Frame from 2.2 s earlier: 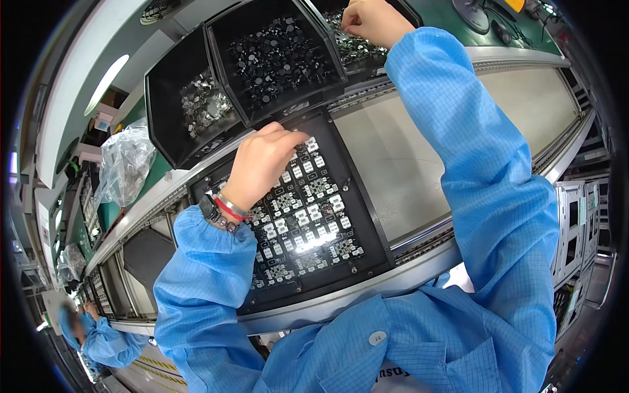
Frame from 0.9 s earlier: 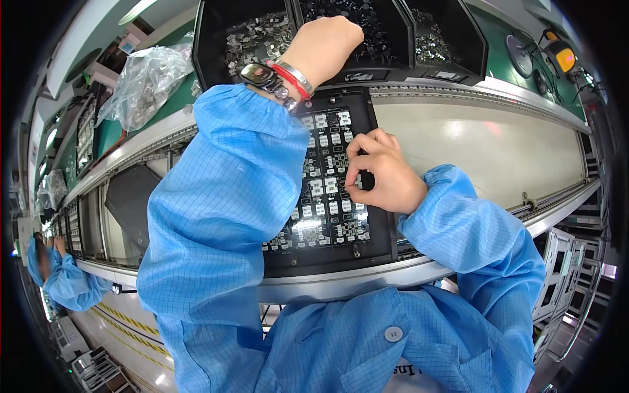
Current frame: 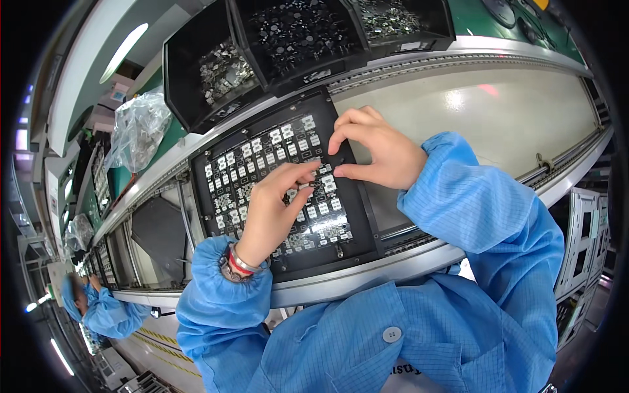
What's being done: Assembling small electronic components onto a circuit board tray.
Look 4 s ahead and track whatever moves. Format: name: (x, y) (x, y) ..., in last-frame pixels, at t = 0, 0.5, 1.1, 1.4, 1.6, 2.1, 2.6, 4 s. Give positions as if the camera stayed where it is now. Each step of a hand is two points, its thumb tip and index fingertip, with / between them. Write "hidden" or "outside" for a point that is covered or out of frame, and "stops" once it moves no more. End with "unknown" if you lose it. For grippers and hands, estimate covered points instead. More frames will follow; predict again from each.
black circuit board tray: (280, 187) (284, 187) (278, 190) (274, 191) (274, 191) (253, 203) (295, 196) (337, 183)
left hand: (308, 190)/(317, 167) (305, 194)/(314, 160) (306, 194)/(311, 173) (299, 208)/(309, 184) (295, 209)/(307, 182) (304, 207)/(314, 189) (157, 132)/(153, 132) (145, 138)/(135, 125)
right hand: (342, 173)/(338, 154) (341, 179)/(339, 158) (342, 185)/(339, 163) (340, 185)/(338, 165) (339, 195)/(336, 180) (346, 228)/(343, 220) (388, 215)/(398, 199) (416, 181)/(427, 183)

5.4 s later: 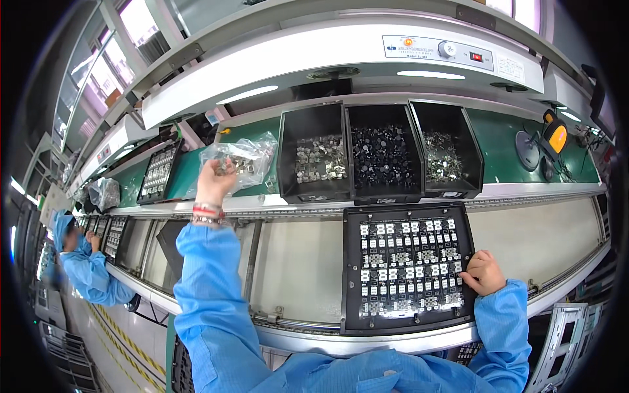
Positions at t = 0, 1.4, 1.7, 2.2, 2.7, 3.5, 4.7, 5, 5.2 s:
handful of silver metal connectors: (224, 167) (339, 250) (338, 267) (348, 268) (351, 271) (350, 266) (338, 265) (353, 276) (358, 306)
silver metal connector: hidden (419, 249) (459, 220) (394, 227) (391, 227) (386, 227) (378, 226) stops
left hand: (227, 159)/(226, 156) (338, 251)/(339, 244) (333, 258)/(331, 255) (342, 259)/(350, 259) (347, 267)/(355, 264) (342, 261)/(353, 258) (327, 258)/(341, 253) (346, 264)/(357, 268) (357, 308)/(383, 312)
right hand: (463, 279)/(470, 278) (426, 259)/(420, 246) (465, 232)/(458, 216) (401, 234)/(390, 223) (400, 233)/(389, 220) (395, 232)/(390, 224) (374, 269)/(371, 263) (416, 229)/(412, 222) (412, 228)/(403, 220)

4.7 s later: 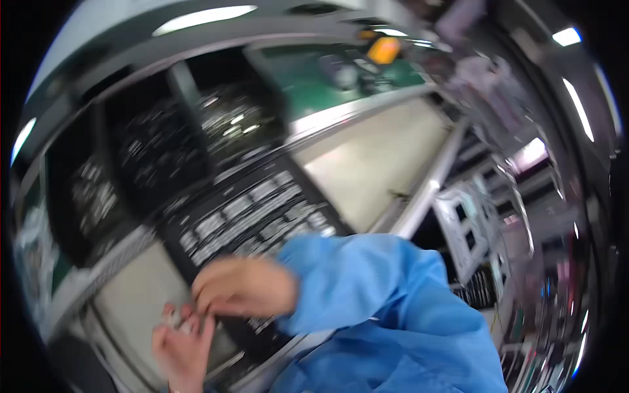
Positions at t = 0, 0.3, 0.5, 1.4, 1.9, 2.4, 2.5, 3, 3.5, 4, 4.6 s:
handful of silver metal connectors: (180, 320) (205, 334) (249, 386) (248, 387) (228, 352) (213, 320) (218, 319) (232, 323) (227, 309) (242, 312) (239, 298)
silver metal connector: hidden (226, 218) (217, 212) (219, 212) (214, 216) (215, 217) (213, 218) (203, 228) stops
left hand: (164, 323)/(171, 305) (186, 325)/(200, 320) outside/(279, 376) outside/(281, 365) outside (191, 309)/(211, 301) (191, 303)/(214, 300) (208, 301)/(241, 296) (215, 300)/(228, 297) (242, 306)/(241, 295) (238, 295)/(241, 281)
right hand: (218, 308)/(208, 305) (228, 220)/(219, 214) (223, 215)/(207, 212) (225, 217)/(199, 205) (221, 217)/(195, 207) (220, 220)/(200, 210) (216, 224)/(199, 212) (239, 304)/(220, 300) (243, 303)/(230, 298) (247, 300)/(229, 295) (251, 289)/(244, 285)

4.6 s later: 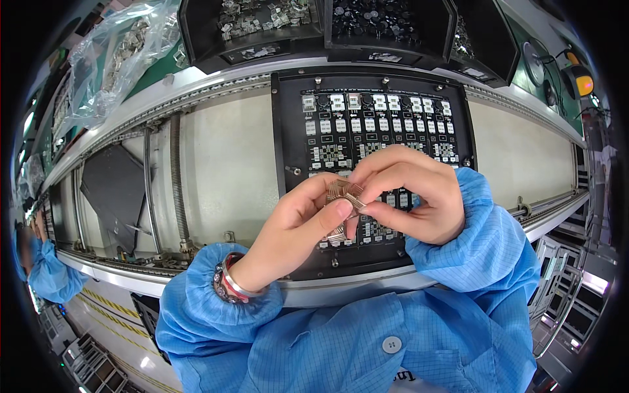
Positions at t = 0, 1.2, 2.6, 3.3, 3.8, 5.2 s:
handful of silver metal connectors: (343, 208) (363, 237) (355, 197) (356, 198) (354, 201) (259, 168)
silver metal connector: hidden hidden hidden hidden (381, 208) (416, 135)
left hand: (349, 205)/(358, 189) (372, 217)/(373, 248) (352, 188)/(370, 188) (353, 189)/(365, 179) (350, 181)/(360, 178) (255, 152)/(270, 157)
right hand: (367, 207)/(365, 198) (396, 234)/(404, 231) (388, 215)/(392, 190) (374, 229)/(372, 216) (386, 205)/(386, 195) (412, 152)/(409, 126)

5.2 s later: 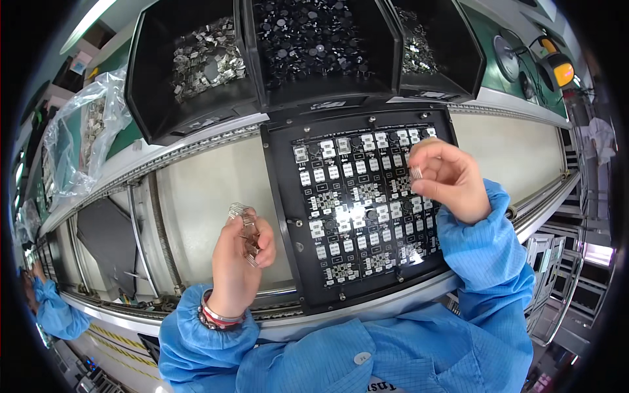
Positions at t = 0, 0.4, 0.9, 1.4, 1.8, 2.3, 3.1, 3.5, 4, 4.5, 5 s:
handful of silver metal connectors: (246, 234) (280, 247) (288, 236) (297, 234) (321, 228) (313, 220) (302, 209) (201, 162) (103, 136) (136, 111) hidden
silver metal connector: (417, 173) (386, 136) (378, 135) (375, 136) (380, 135) (386, 134) (375, 136) stops
silver metal connector: hidden hidden hidden hidden hidden hidden (407, 176) (423, 147) (429, 132) (412, 131) (407, 133)
left hand: (238, 216)/(256, 219) (276, 244)/(297, 236) (289, 228)/(305, 232) (297, 224)/(313, 226) (319, 210)/(341, 213) (305, 204)/(332, 205) (286, 200)/(307, 196) (189, 152)/(214, 154) (91, 119)/(108, 120) (134, 103)/(126, 109) (167, 164)/(170, 125)
right hand: (414, 192)/(407, 164) (387, 146)/(381, 133) (385, 142)/(371, 120) (386, 144)/(371, 123) (397, 137)/(388, 126) (393, 143)/(388, 127) (417, 184)/(409, 174) (421, 154)/(409, 139) (433, 134)/(426, 125) (414, 136)/(405, 125) (406, 139)/(395, 119)

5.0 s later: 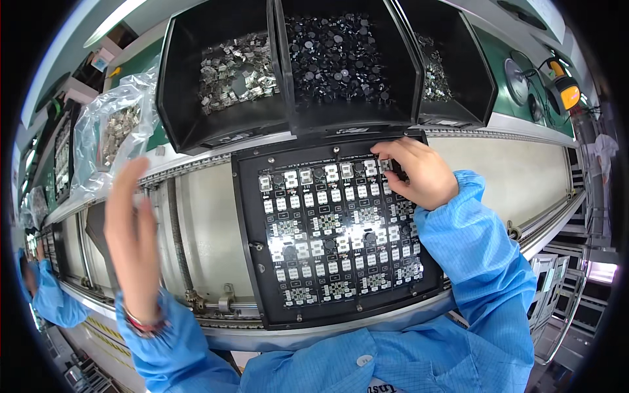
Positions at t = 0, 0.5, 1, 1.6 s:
left hand: (135, 207)/(135, 171) (235, 279)/(224, 239) (250, 278)/(223, 235) (229, 281)/(185, 253)
right hand: (387, 170)/(374, 149) (383, 174)/(373, 153) (410, 173)/(406, 146) (494, 149)/(494, 131)

